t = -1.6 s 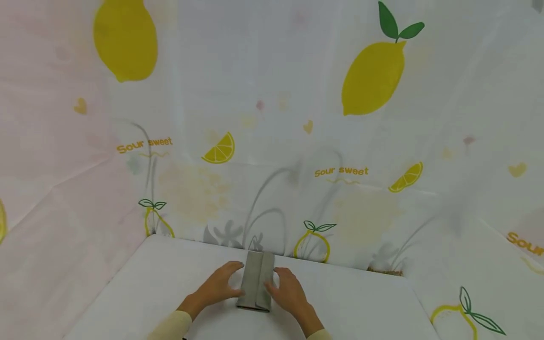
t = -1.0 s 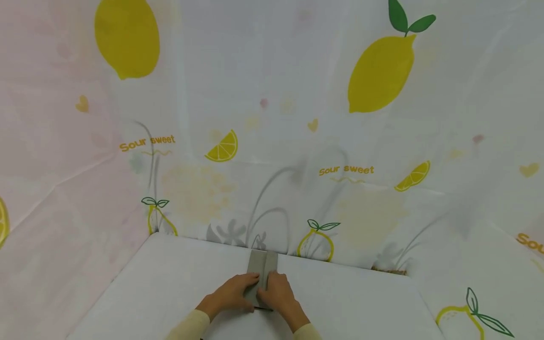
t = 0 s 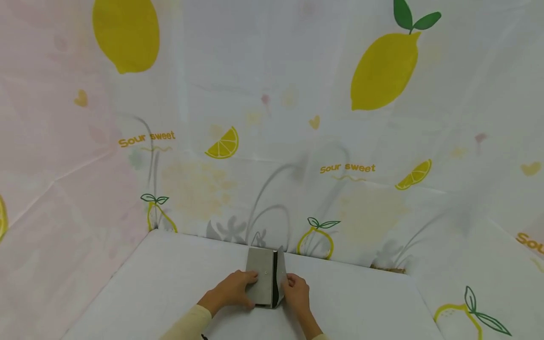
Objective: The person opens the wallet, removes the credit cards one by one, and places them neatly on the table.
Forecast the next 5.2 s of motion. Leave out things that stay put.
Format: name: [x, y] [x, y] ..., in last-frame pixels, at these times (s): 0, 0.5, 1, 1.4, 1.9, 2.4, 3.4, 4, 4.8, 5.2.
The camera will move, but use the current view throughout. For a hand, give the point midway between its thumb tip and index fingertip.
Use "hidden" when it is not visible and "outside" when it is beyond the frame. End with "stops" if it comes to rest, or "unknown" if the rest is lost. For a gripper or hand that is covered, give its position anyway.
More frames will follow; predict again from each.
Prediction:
gray folding wallet: [263, 278] [262, 278] [263, 278] [259, 277] [258, 276] [256, 275] [250, 275] stops
left hand: [251, 294] [251, 294] [254, 283] [234, 271] [223, 272] stops
right hand: [279, 280] [280, 281] [277, 285] [277, 284] [277, 284] [277, 284] [246, 257] [241, 258] stops

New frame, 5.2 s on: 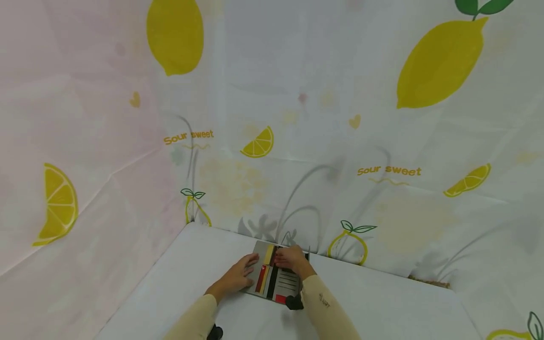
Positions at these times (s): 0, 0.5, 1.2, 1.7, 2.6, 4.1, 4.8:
red card with black stripe: [274, 256] [273, 253] [274, 254] [277, 254] [317, 258] [331, 283] [332, 283]
right hand: [273, 253] [274, 249] [275, 257] [279, 258] [320, 262] [334, 286] [288, 265]

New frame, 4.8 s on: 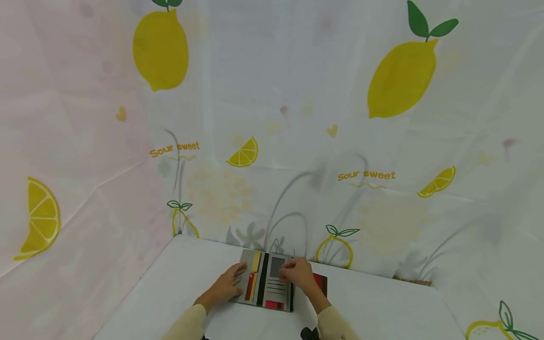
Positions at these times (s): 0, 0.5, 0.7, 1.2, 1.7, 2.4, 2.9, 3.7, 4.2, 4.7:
right hand: [276, 271] [256, 283] [255, 282] [252, 277] [252, 280] stops

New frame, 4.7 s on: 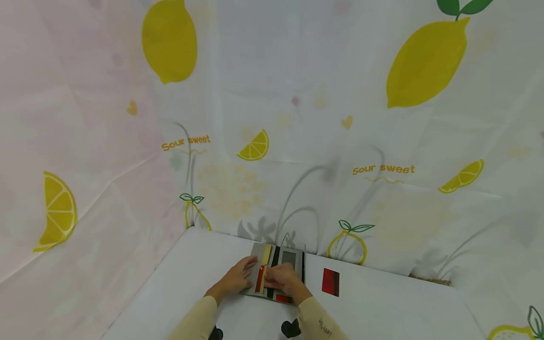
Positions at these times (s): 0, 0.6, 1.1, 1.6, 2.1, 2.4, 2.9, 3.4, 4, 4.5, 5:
gold credit card: [264, 280] [264, 280] [264, 280] [266, 280] [273, 284] [273, 285] [274, 284] [276, 277] [310, 267] [342, 280] [349, 289]
right hand: [260, 276] [261, 277] [262, 277] [267, 278] [275, 278] [276, 280] [276, 280] [279, 274] [314, 266] [347, 279] [355, 288]

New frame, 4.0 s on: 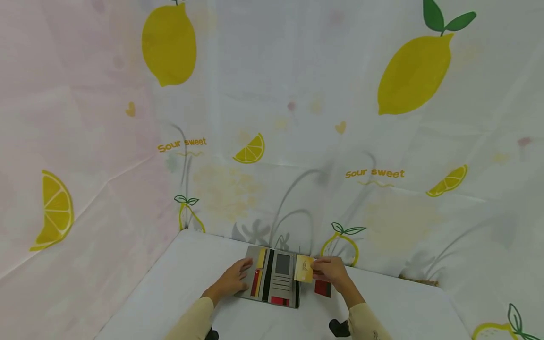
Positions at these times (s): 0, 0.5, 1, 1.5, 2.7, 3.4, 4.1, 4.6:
gold credit card: [304, 268] [335, 280] [342, 289] stops
right hand: [308, 267] [339, 280] [347, 289] [343, 286] [303, 260] [259, 276] [257, 278] [256, 279]

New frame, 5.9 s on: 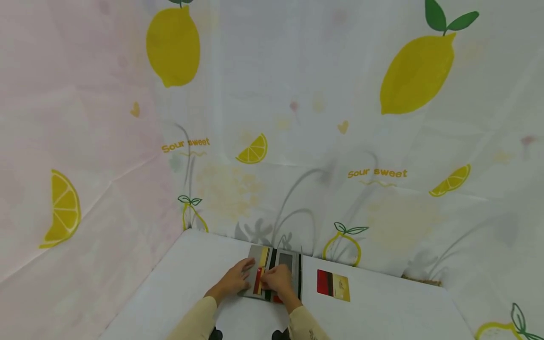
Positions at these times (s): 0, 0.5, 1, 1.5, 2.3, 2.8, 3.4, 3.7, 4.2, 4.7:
gold credit card: [261, 282] [262, 282] [264, 282] [266, 282] [278, 271] [304, 265] [343, 275] [355, 284] [359, 291] [357, 290]
right hand: [257, 279] [260, 280] [261, 280] [264, 280] [281, 268] [308, 264] [347, 275] [359, 284] [363, 290] [361, 290]

